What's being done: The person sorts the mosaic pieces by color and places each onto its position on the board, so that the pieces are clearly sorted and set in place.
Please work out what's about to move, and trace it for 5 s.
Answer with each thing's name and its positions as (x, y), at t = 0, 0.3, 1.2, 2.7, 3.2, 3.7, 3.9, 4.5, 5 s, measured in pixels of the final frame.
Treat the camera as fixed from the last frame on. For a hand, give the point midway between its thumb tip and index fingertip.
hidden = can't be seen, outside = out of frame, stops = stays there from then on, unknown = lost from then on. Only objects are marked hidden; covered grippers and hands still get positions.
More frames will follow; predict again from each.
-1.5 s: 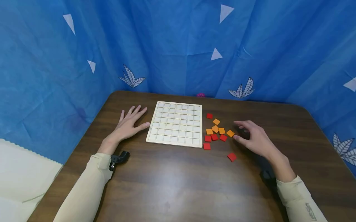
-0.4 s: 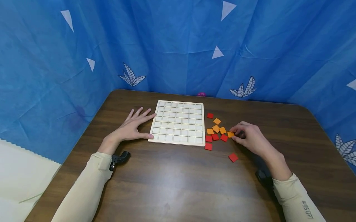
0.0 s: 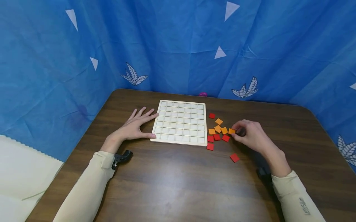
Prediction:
orange square tile: (232, 131) (217, 124) (174, 116) (166, 124) stops
orange square tile: (224, 131) (224, 131) (224, 131) (224, 131) hidden hidden hidden (225, 127) (220, 123)
right hand: (233, 133) (218, 127) (174, 118) (176, 121) (198, 123) (220, 127) (223, 127) (223, 128) (218, 124)

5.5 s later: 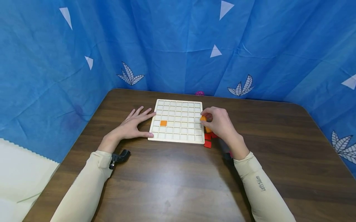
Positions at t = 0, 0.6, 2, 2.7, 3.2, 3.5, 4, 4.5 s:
orange square tile: (203, 118) (183, 116) (171, 123) stops
right hand: (201, 119) (180, 117) (168, 124) (172, 122) (190, 121) (205, 120) (216, 123) (215, 128)

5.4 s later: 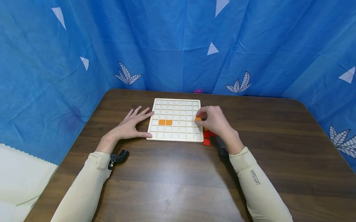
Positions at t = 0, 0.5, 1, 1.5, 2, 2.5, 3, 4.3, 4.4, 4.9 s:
orange square tile: (198, 119) (183, 118) (178, 122) stops
orange square tile: hidden hidden (213, 125) (213, 125) (213, 125) hidden hidden (204, 120) (201, 119) (186, 119)
right hand: (196, 120) (180, 120) (176, 123) (174, 124) (177, 122) (195, 119) (212, 121) (203, 121) (199, 121) (184, 121)

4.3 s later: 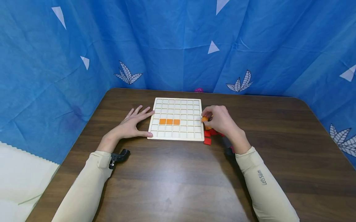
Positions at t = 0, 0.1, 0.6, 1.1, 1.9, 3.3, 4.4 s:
orange square tile: (205, 119) (202, 118) (186, 118) (183, 122) stops
orange square tile: (215, 116) (215, 116) (215, 116) (215, 116) hidden (215, 116) (194, 119)
right hand: (203, 120) (200, 120) (185, 120) (181, 123) (190, 115) (214, 115) (191, 121)

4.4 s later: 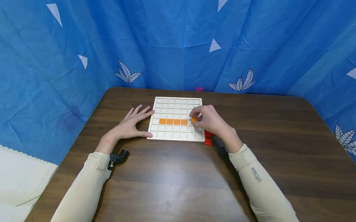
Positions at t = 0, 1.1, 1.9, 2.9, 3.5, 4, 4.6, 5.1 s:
orange square tile: (210, 127) (210, 127) (210, 127) (210, 127) (212, 125) (212, 124) (206, 120) (201, 123)
right hand: (192, 121) (190, 123) (212, 123) (210, 126) (214, 124) (213, 125) (205, 121) (200, 124)

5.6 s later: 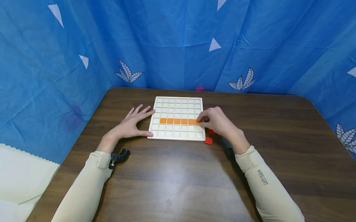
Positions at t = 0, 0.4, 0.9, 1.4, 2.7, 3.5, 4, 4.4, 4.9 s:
red square tile: (226, 132) (226, 132) (226, 132) (228, 130) (191, 124) (166, 123) (161, 126) stops
right hand: (198, 125) (202, 122) (225, 125) (228, 132) (189, 125) (163, 125) (159, 127) (159, 128) (178, 126)

